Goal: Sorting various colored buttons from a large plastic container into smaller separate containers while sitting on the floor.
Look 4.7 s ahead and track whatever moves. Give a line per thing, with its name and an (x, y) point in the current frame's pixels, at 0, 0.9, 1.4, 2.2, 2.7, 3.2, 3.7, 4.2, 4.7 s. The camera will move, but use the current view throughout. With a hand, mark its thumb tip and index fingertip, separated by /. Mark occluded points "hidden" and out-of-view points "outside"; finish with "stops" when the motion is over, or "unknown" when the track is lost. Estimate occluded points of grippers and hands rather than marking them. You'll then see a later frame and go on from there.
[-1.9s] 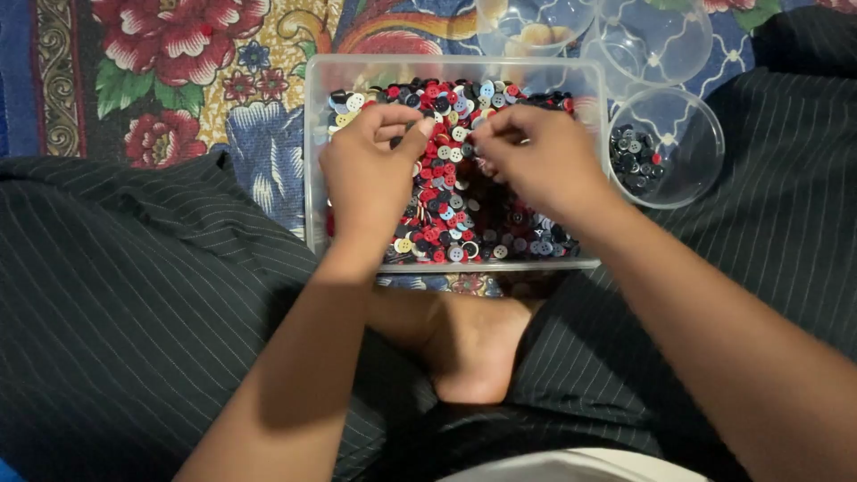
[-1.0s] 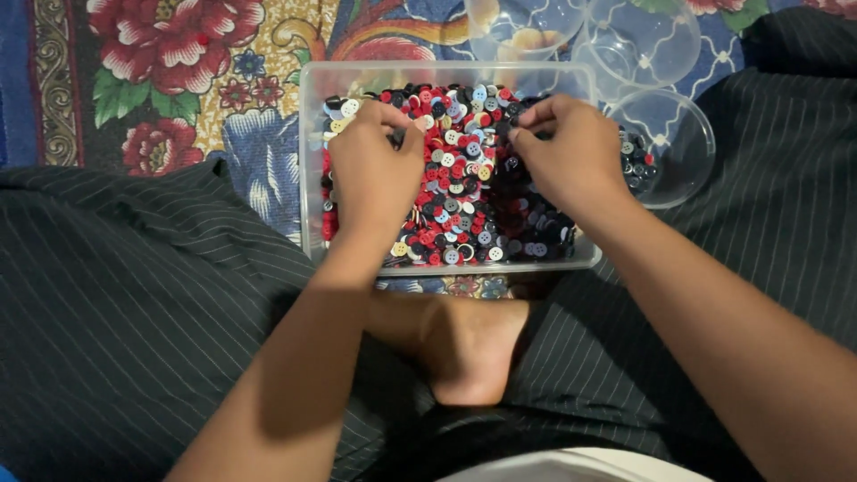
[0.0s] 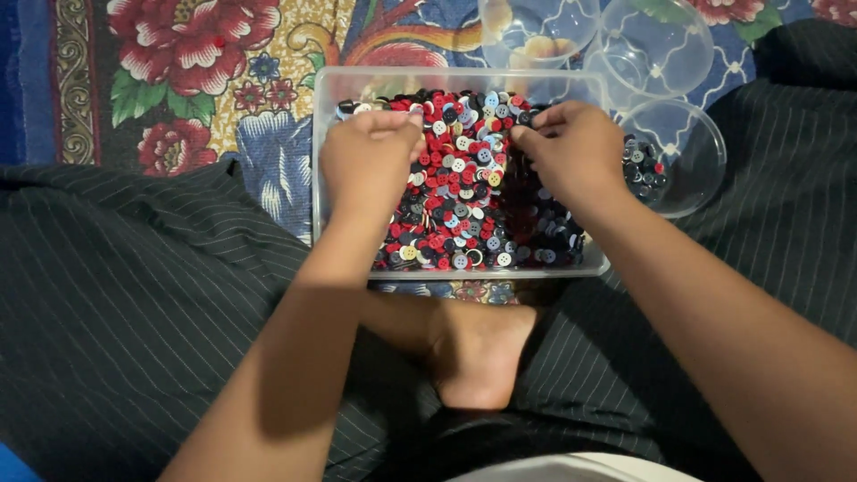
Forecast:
bunch of black buttons: (546, 135) (547, 151) (551, 143) (536, 160) (534, 164) (518, 149) (529, 175) stops
bunch of black buttons: hidden hidden (379, 147) hidden hidden (403, 150) (393, 150) (395, 151) (389, 142)
left hand: (410, 140)/(408, 129) (420, 143)/(417, 141) (409, 143)/(401, 144) (407, 141)/(407, 138) (397, 144)/(399, 130) (384, 141)/(386, 128) (381, 136)/(380, 123) (382, 131)/(376, 123) (379, 111)/(384, 109)
right hand: (523, 136)/(539, 131) (547, 123)/(532, 127) (533, 144)/(533, 140) (522, 134)/(520, 140) (521, 125)/(516, 139) (487, 131)/(493, 149) (509, 139)/(510, 153) (507, 150)/(517, 159) (509, 153)/(513, 152)

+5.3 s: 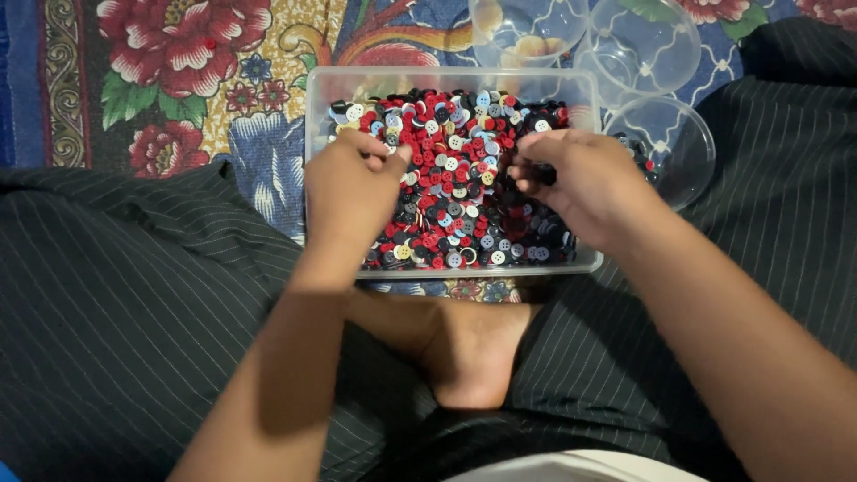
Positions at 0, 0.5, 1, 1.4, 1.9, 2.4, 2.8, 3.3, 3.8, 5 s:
bunch of black buttons: (541, 173) (650, 154) hidden hidden hidden hidden hidden hidden hidden hidden
bunch of black buttons: (372, 158) (377, 157) (448, 159) hidden hidden hidden hidden hidden hidden hidden
left hand: (406, 153)/(381, 160) (399, 159)/(393, 163) (466, 166)/(473, 166) (663, 141)/(654, 131) (645, 132)/(667, 90) (416, 171)/(421, 158) (405, 159)/(411, 147) (408, 157)/(414, 139) (448, 168)/(441, 145) (435, 110)/(432, 99)
right hand: (528, 144)/(520, 148) (651, 133)/(638, 128) (654, 155)/(655, 110) (733, 108)/(730, 84) (787, 113)/(793, 83) (655, 179)/(642, 163) (654, 168)/(645, 164) (654, 164)/(654, 148) (646, 69)/(629, 56) (505, 161)/(519, 165)

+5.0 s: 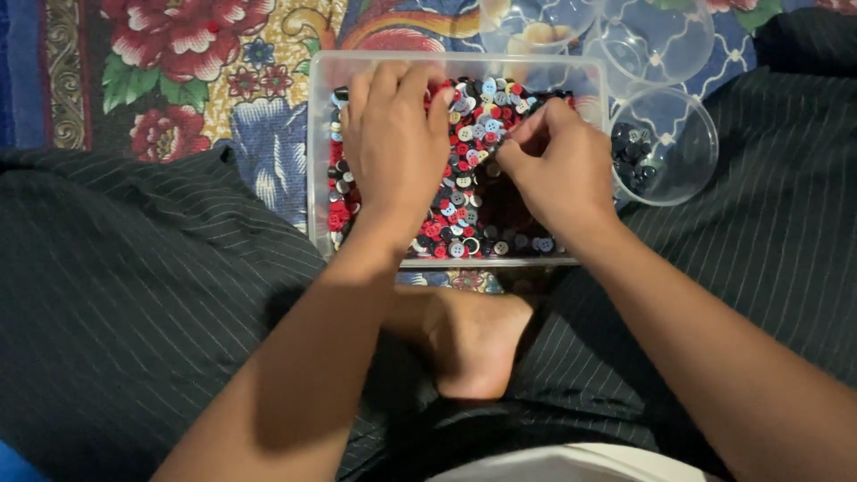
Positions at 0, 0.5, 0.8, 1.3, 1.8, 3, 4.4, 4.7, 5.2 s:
left hand: (442, 94)/(439, 83) (438, 105)/(435, 105) (427, 141)/(419, 114) (446, 147)/(432, 129) (427, 133)/(425, 139) (414, 120)/(406, 119) (435, 137)/(431, 138) (409, 130)/(412, 119) (419, 142)/(426, 127)
right hand: (511, 148)/(525, 153) (502, 130)/(510, 134) (497, 134)/(505, 144) (508, 132)/(516, 136) (511, 132)/(520, 133) (469, 143)/(465, 147) (466, 164)/(471, 152) (458, 160)/(459, 146) (467, 150)/(462, 143)

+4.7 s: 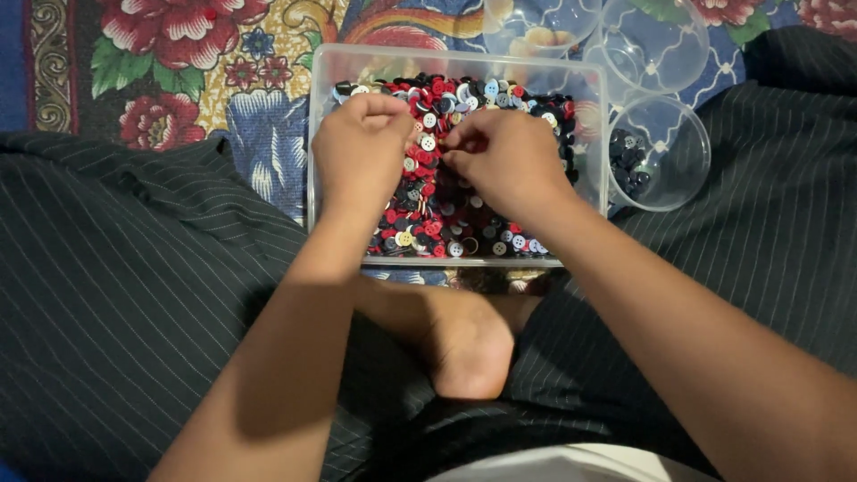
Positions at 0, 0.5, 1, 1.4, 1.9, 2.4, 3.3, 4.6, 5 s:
bunch of red buttons: (403, 133) (400, 134) (412, 132) (421, 130) (434, 127) (404, 130) hidden hidden hidden
left hand: (404, 131)/(407, 120) (413, 144)/(420, 129) (429, 156)/(437, 157) (436, 120)/(435, 125) (425, 128)/(440, 111) (437, 131)/(421, 131) (424, 126)/(416, 136) (431, 121)/(427, 114) (424, 123)/(429, 104)
right hand: (452, 163)/(453, 149) (461, 153)/(456, 146) (498, 124)/(485, 117) (517, 128)/(513, 122) (476, 163)/(484, 155) (491, 155)/(495, 158) (470, 144)/(475, 133) (505, 122)/(512, 123) (516, 124)/(523, 118)

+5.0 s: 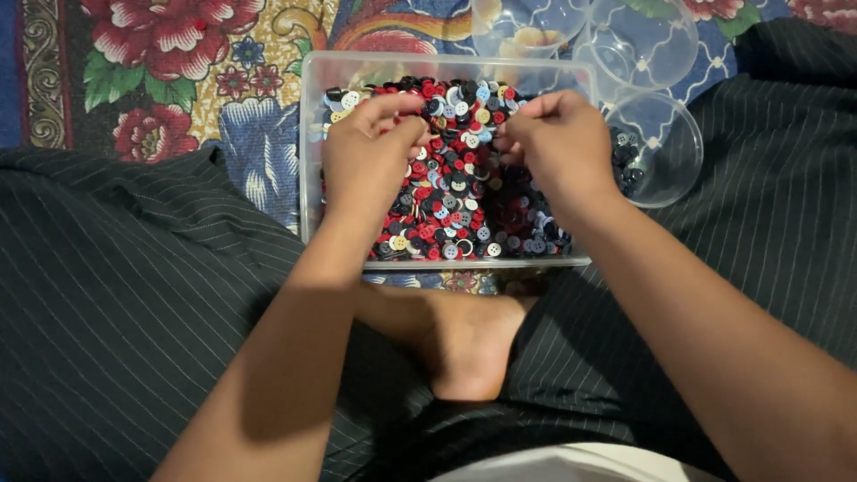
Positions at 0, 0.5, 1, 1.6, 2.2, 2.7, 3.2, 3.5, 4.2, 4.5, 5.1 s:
bunch of red buttons: hidden (405, 139) (413, 132) (378, 128) (386, 132) hidden hidden hidden (397, 143) (407, 139) (413, 130)
bunch of red buttons: hidden hidden hidden (510, 158) (496, 141) hidden hidden hidden (490, 141) (492, 152) (498, 141)
left hand: (418, 127)/(423, 107) (439, 139)/(424, 145) (433, 137)/(427, 136) (400, 116)/(402, 120) (412, 124)/(414, 129) (425, 152)/(419, 154) (429, 148)/(425, 146) (429, 145)/(423, 153) (425, 143)/(430, 139) (434, 139)/(439, 133) (440, 132)/(435, 134)
right hand: (511, 125)/(518, 119) (490, 126)/(497, 136) (512, 135)/(510, 130) (504, 132)/(485, 131) (467, 158)/(477, 148) (491, 145)/(491, 145) (489, 131)/(476, 138) (479, 154)/(480, 147) (465, 151)/(466, 146) (484, 123)/(480, 124) (502, 118)/(496, 118)

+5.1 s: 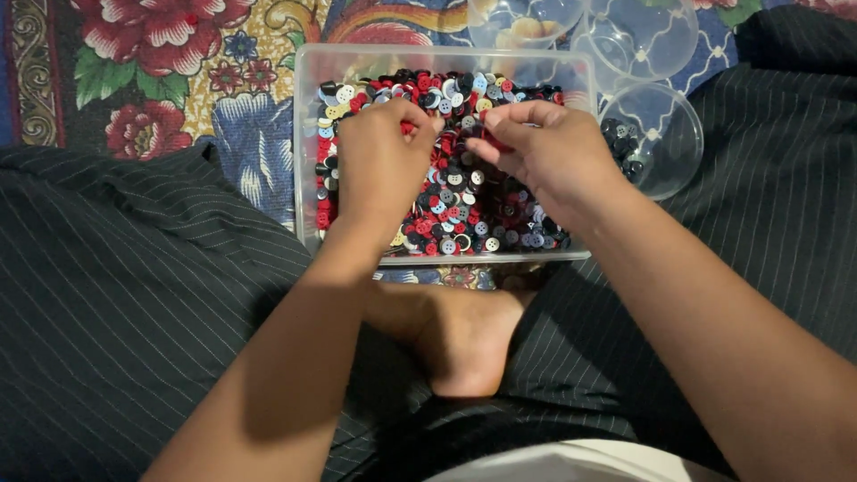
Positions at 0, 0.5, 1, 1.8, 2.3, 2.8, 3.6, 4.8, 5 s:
bunch of red buttons: (407, 129) (399, 130) (395, 132) (414, 143) (416, 142) (410, 139) (431, 149) (601, 33) (635, 9)
bunch of red buttons: (493, 138) (492, 141) (493, 131) (471, 130) (483, 147) (483, 137) hidden (655, 23) (655, 23)
left hand: (434, 130)/(429, 132) (428, 130)/(430, 116) (424, 128)/(428, 116) (448, 145)/(454, 127) (448, 140)/(456, 122) (429, 132)/(438, 136) (452, 153)/(458, 151) outside (554, 44)/(539, 46)
right hand: (495, 115)/(490, 115) (505, 104)/(499, 103) (502, 116)/(496, 115) (481, 120)/(477, 117) (477, 134)/(478, 134) (489, 135)/(486, 134) (607, 44)/(599, 31) (706, 49)/(713, 22) (691, 51)/(693, 17)

